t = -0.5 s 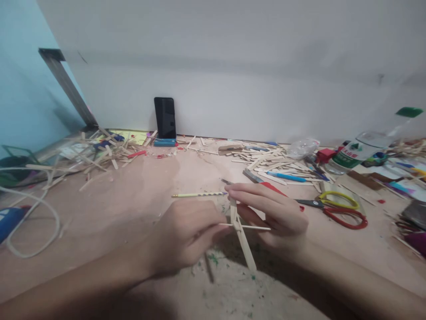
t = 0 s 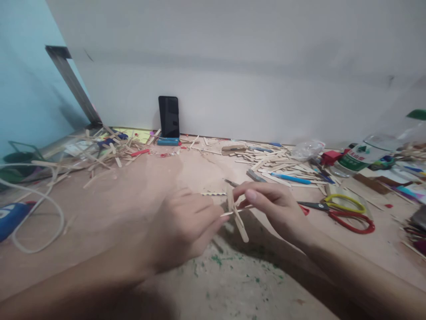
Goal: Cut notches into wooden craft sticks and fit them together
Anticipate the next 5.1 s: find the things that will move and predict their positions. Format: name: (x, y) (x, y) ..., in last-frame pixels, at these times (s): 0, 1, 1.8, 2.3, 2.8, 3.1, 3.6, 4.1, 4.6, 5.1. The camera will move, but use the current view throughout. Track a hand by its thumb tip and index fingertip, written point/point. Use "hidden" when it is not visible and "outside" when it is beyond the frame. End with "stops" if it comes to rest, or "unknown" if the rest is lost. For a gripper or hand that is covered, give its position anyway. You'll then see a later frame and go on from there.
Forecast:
slotted wooden craft stick: (231, 201) (241, 213) (236, 210) (220, 195) (220, 191) (224, 197) (225, 185) (223, 186) (218, 187) (223, 184)
notched wooden craft stick: (239, 222) (241, 235) (243, 237) (228, 209) (232, 205) (226, 193) (232, 187) (235, 185) (225, 192) (224, 192)
thin cut wooden stick piece: (230, 213) (244, 220) (241, 225) (231, 198) (223, 190) (216, 205) (182, 178) stops
short wooden stick fragment: hidden hidden hidden hidden hidden (208, 184) (187, 177) (167, 171) stops
left hand: (225, 215)/(219, 226) (235, 229)/(214, 247) (231, 234)/(216, 250) (227, 207)/(211, 225) (225, 196)/(216, 201) (218, 186)/(210, 194) (198, 173)/(189, 155) (226, 198)/(218, 210) (218, 189)/(208, 200) (219, 185)/(212, 195)
right hand: (238, 194)/(231, 200) (236, 201)/(232, 211) (230, 207)/(230, 218) (226, 203)/(223, 199) (231, 199)/(227, 201) (230, 194)/(227, 198) (235, 186)/(230, 188) (231, 191)/(229, 197) (222, 198)/(218, 207) (218, 195)/(212, 207)

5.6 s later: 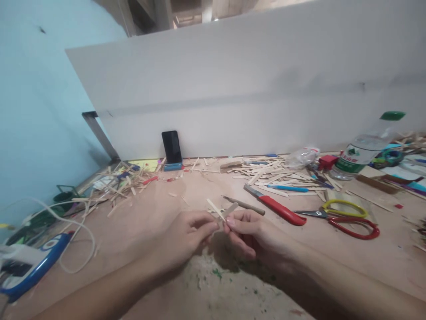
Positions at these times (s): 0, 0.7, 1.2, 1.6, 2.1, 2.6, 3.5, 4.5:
slotted wooden craft stick: (218, 212) (217, 224) (216, 220) (232, 195) (253, 232) stops
notched wooden craft stick: (226, 213) (228, 226) (224, 223) (220, 218) (220, 246) (220, 249) stops
olive-handled craft knife: (245, 205) (245, 205) (245, 205) (245, 205) (245, 205) (245, 205) (233, 221) (231, 229)
left hand: (222, 223)/(215, 237) (220, 229)/(221, 240) (221, 227)/(215, 240) (217, 223)/(212, 237) (211, 245)/(204, 259) (205, 244)/(206, 258) (205, 246)/(209, 262) (207, 254)/(209, 264)
right hand: (224, 216)/(222, 232) (223, 227)/(224, 243) (225, 227)/(224, 241) (237, 202)/(233, 217) (272, 208)/(277, 207) (263, 204)/(263, 203) (222, 226)/(223, 231) (220, 228)/(224, 240)

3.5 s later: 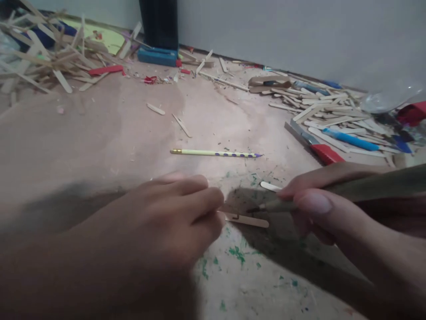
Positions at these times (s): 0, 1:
olive-handled craft knife: (346, 191) (301, 200)
left hand: (224, 226)/(212, 232) (214, 226)/(213, 236)
right hand: (283, 191)/(290, 208) (255, 188)/(267, 215)

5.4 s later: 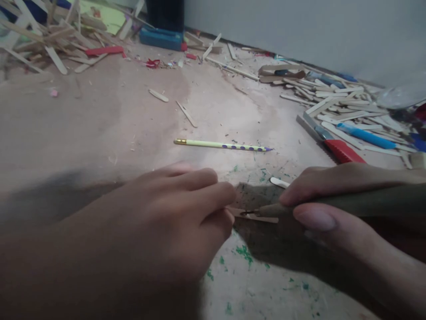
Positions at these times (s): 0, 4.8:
olive-handled craft knife: (346, 204) (344, 184)
right hand: (285, 204)/(281, 207) (280, 185)/(288, 210)

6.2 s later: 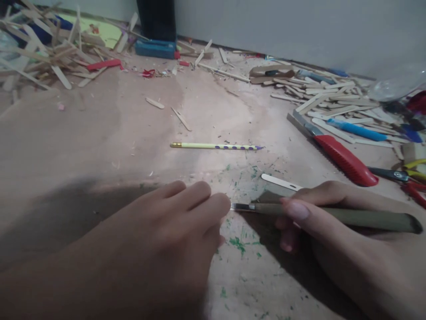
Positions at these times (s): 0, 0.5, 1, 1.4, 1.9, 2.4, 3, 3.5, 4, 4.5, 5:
notched wooden craft stick: (237, 209) (242, 207) (237, 208) (240, 225) (234, 213) (237, 214) (237, 213) (236, 205) (234, 202) (229, 209) (229, 209)
olive-handled craft knife: (328, 215) (341, 196) (342, 210) (338, 204) (300, 206) (289, 203) (287, 203) (294, 201) (293, 203) (285, 206) (279, 207)
left hand: (223, 224)/(203, 250) (204, 201)/(212, 216) (206, 194)/(216, 208) (216, 215)/(216, 223) (203, 206)/(218, 220) (200, 201)/(217, 225) (197, 200)/(213, 225) (216, 210)/(217, 228) (223, 222)/(239, 199) (229, 229)/(243, 196) (230, 229)/(242, 196)
right hand: (269, 202)/(285, 221) (283, 176)/(290, 200) (297, 202)/(289, 209) (292, 188)/(289, 201) (285, 203)/(277, 206) (276, 202)/(274, 205) (278, 207)/(275, 207) (279, 196)/(279, 199) (280, 203)/(280, 207) (278, 205)/(271, 207) (274, 209)/(266, 213)

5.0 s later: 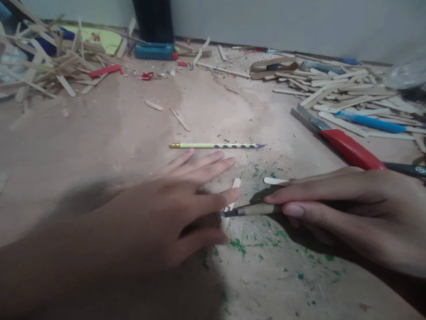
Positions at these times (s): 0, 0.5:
olive-handled craft knife: (280, 209) (295, 198)
right hand: (273, 211)/(266, 214) (290, 199)/(291, 190)

